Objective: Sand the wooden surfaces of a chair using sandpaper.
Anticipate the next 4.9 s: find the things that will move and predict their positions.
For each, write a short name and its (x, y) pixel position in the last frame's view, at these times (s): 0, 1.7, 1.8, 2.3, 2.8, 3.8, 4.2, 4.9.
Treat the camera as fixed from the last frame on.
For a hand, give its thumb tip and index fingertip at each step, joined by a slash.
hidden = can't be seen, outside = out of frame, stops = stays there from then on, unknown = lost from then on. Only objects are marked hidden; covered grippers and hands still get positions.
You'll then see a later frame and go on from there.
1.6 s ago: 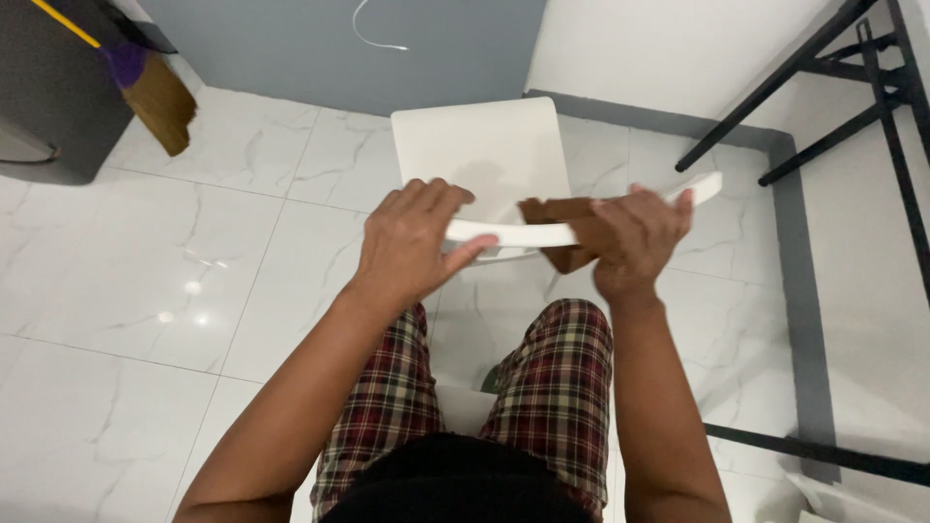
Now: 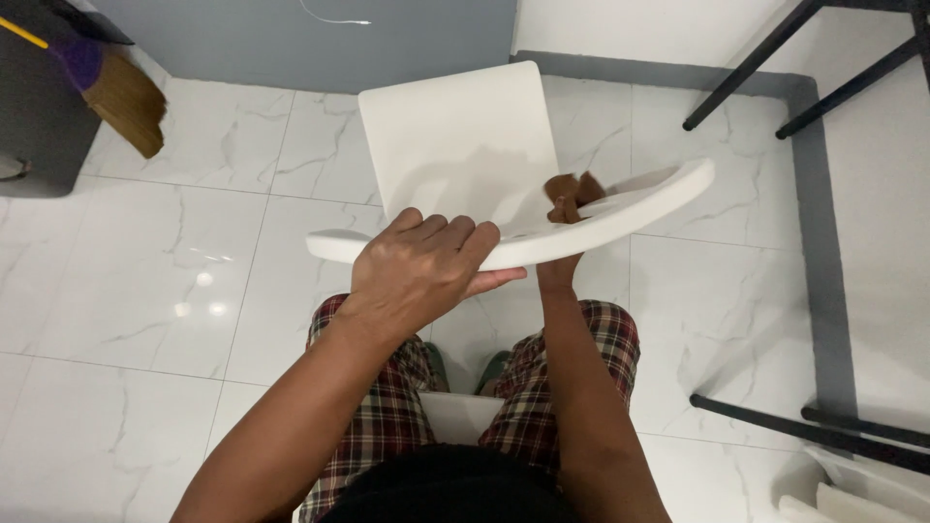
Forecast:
white wooden chair: (480, 203) hidden (477, 165) (480, 171) (488, 182) (493, 166) (501, 163) (497, 152)
brown sandpaper sheet: (573, 196) (574, 61) (561, 52) (523, 253) (584, 238) (461, 258) (627, 182) (521, 198)
right hand: (573, 199)/(571, 196) (585, 47)/(649, 13) (569, 67)/(594, 28) (496, 270)/(500, 237) (570, 226)/(576, 218) (435, 283)/(424, 254) (635, 191)/(665, 158) (499, 206)/(497, 168)

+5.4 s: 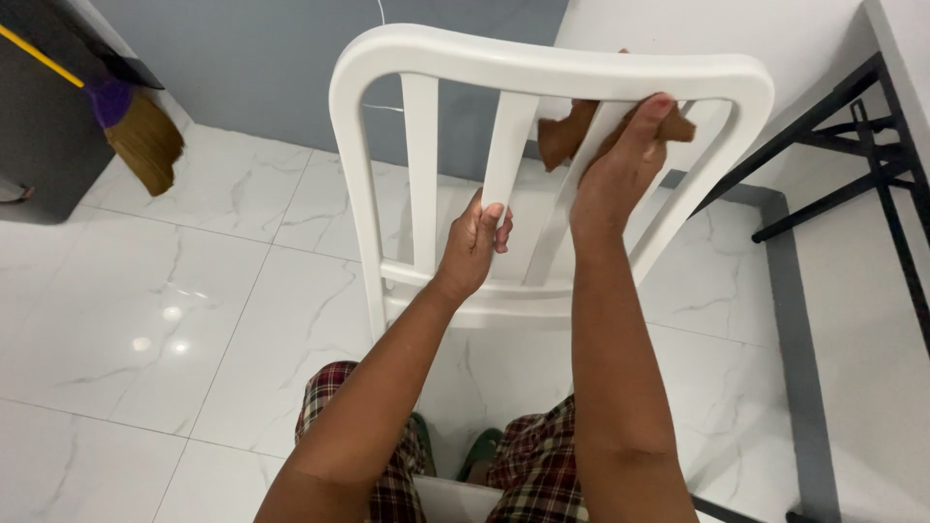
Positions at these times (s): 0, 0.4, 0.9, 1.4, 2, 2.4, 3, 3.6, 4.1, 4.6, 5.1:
brown sandpaper sheet: (613, 128) (544, 262) (659, 269) (595, 262) (670, 148) (597, 280) (566, 246) (574, 173) (544, 273) (524, 282) (565, 213)
left hand: (494, 200)/(507, 220) (498, 199)/(511, 219) (501, 201)/(512, 218) (502, 200)/(515, 219) (498, 198)/(510, 217) (499, 196)/(511, 214) (501, 198)/(514, 217) (503, 197)/(514, 215) (507, 204)/(522, 223) (506, 198)/(520, 216) (506, 200)/(524, 210)
right hand: (620, 125)/(613, 118) (543, 255)/(546, 250) (594, 265)/(626, 270) (577, 257)/(627, 244) (657, 116)/(682, 129) (551, 277)/(592, 261) (568, 230)/(573, 223) (559, 171)/(614, 146) (527, 274)/(550, 270) (499, 288)/(508, 259) (572, 239)/(577, 207)

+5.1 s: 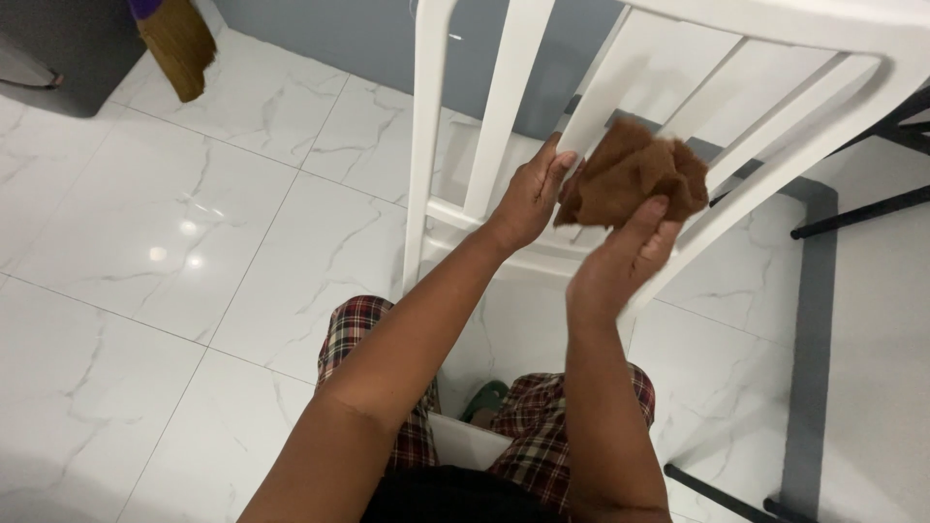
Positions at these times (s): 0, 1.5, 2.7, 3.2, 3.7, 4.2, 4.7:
white wooden chair: (567, 211) (598, 214) (566, 217) (543, 209) (543, 195) (539, 196) (541, 209)
brown sandpaper sheet: (632, 177) (524, 119) (513, 187) (482, 129) (465, 213) (462, 214) (462, 252)
left hand: (565, 154)/(580, 169) (504, 81)/(530, 66) (476, 162)/(502, 137) (474, 166)/(486, 143) (438, 261)/(471, 215) (441, 265)/(466, 221) (488, 286)/(475, 263)
right hand: (635, 207)/(646, 173) (624, 109)/(569, 103) (651, 127)/(598, 121) (641, 139)/(599, 139) (645, 96)/(611, 112) (646, 86)/(618, 100) (637, 102)/(610, 115)

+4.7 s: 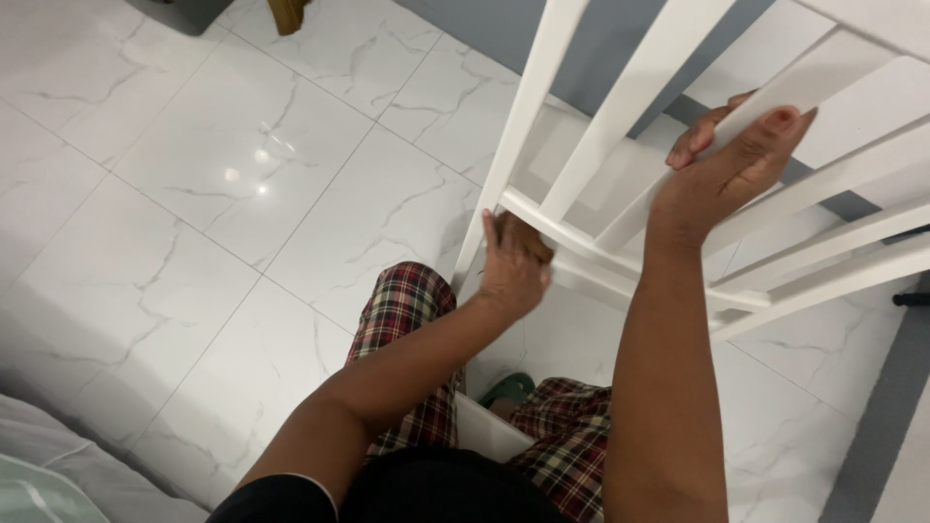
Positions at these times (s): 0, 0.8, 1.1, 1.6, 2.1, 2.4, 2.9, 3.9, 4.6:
white wooden chair: (636, 218) (627, 235) (625, 228) (635, 238) (619, 234) (622, 240) (638, 235) (717, 254) (717, 254)
brown sandpaper sheet: (523, 240) (514, 250) (497, 241) outside (495, 174) (507, 123) outside (845, 151) (808, 160)
left hand: (543, 280)/(534, 253) (524, 264)/(535, 244) (457, 211)/(489, 228) (775, 19)/outside (483, 166)/(504, 194) (517, 112)/(539, 135) outside (846, 82)/outside outside
right hand: (784, 120)/(740, 128) (778, 150)/(784, 119) (766, 144)/(727, 146) (750, 184)/(710, 182) (787, 170)/(752, 167) (777, 174)/(739, 172) (757, 211)/(801, 188) (905, 129)/(896, 87) (769, 133)/(815, 53)

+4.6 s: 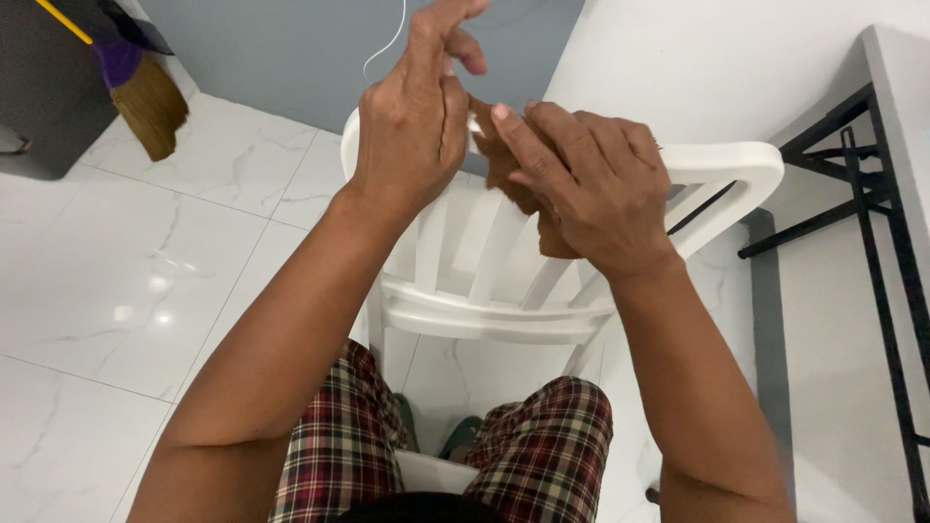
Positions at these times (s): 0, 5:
brown sandpaper sheet: (538, 174) (440, 236)
right hand: (510, 163)/(509, 111) (410, 267)/(412, 234)

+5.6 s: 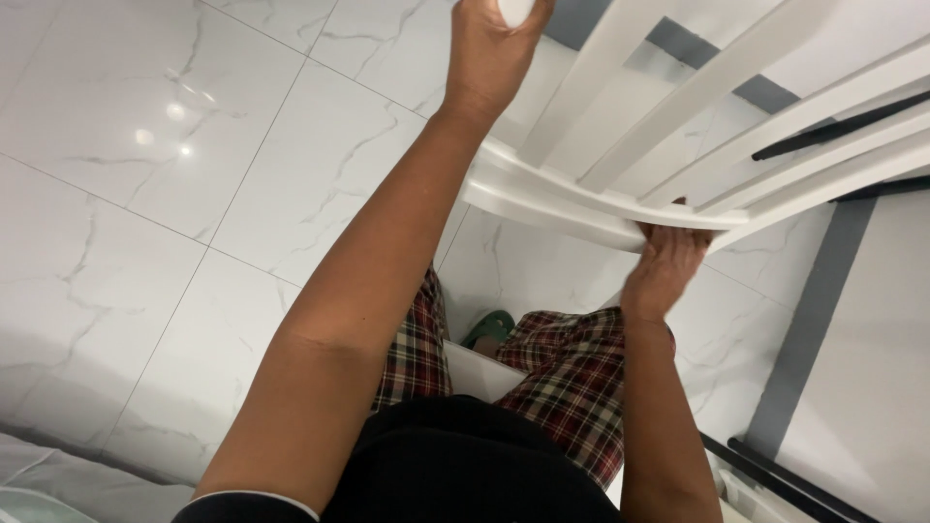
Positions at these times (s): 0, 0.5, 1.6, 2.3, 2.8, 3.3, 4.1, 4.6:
white wooden chair: (625, 153) (627, 155) (620, 180) (565, 196) (501, 169) (461, 122) (447, 120) (447, 120)
brown sandpaper sheet: (677, 232) (482, 186) (768, 283) hidden hidden (501, 225) (502, 216) (595, 166)
left hand: outside outside/(521, 14) outside/(488, 4) outside/(491, 10) (329, 177)/(293, 53) (288, 10)/outside (474, 207)/(479, 173) (483, 204)/(475, 164)
right hand: (655, 238)/(658, 211) (493, 199)/(479, 178) (800, 245)/(809, 273) (561, 353)/(577, 348) (381, 286)/(412, 250) (503, 196)/(494, 191) (467, 241)/(484, 206) (559, 163)/(598, 135)

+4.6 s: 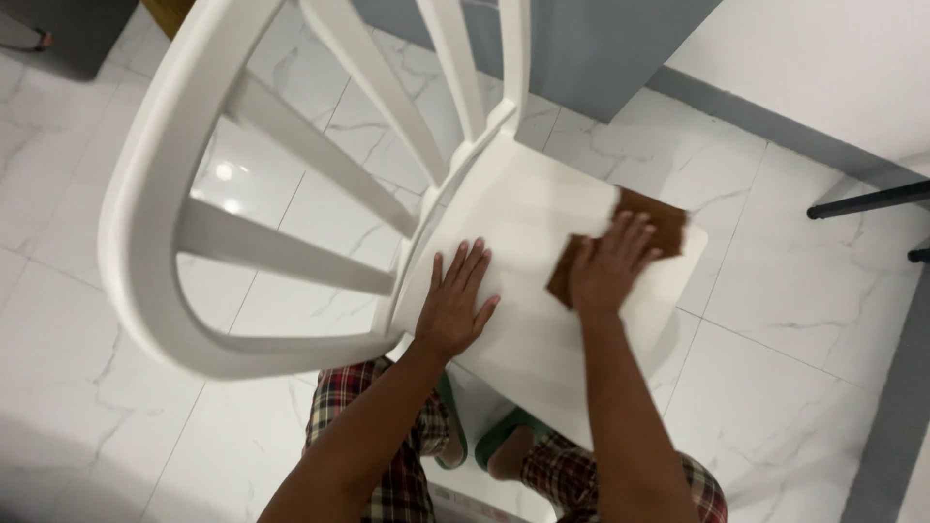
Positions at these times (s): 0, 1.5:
brown sandpaper sheet: (622, 244) (618, 270)
right hand: (582, 240)/(623, 212) (582, 271)/(605, 242)

